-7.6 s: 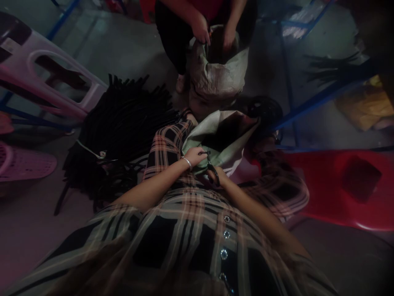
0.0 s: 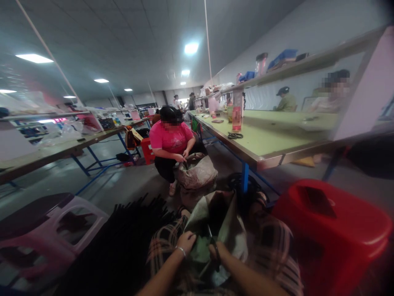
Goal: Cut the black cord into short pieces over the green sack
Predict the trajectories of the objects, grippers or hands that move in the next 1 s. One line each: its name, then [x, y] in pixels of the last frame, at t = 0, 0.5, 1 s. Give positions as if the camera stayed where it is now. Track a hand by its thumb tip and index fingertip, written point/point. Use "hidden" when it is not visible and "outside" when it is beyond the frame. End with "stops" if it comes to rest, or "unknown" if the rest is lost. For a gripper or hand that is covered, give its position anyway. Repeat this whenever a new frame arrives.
right hand: [210, 250]/[212, 253] [207, 254]/[206, 259] [205, 252]/[206, 259]

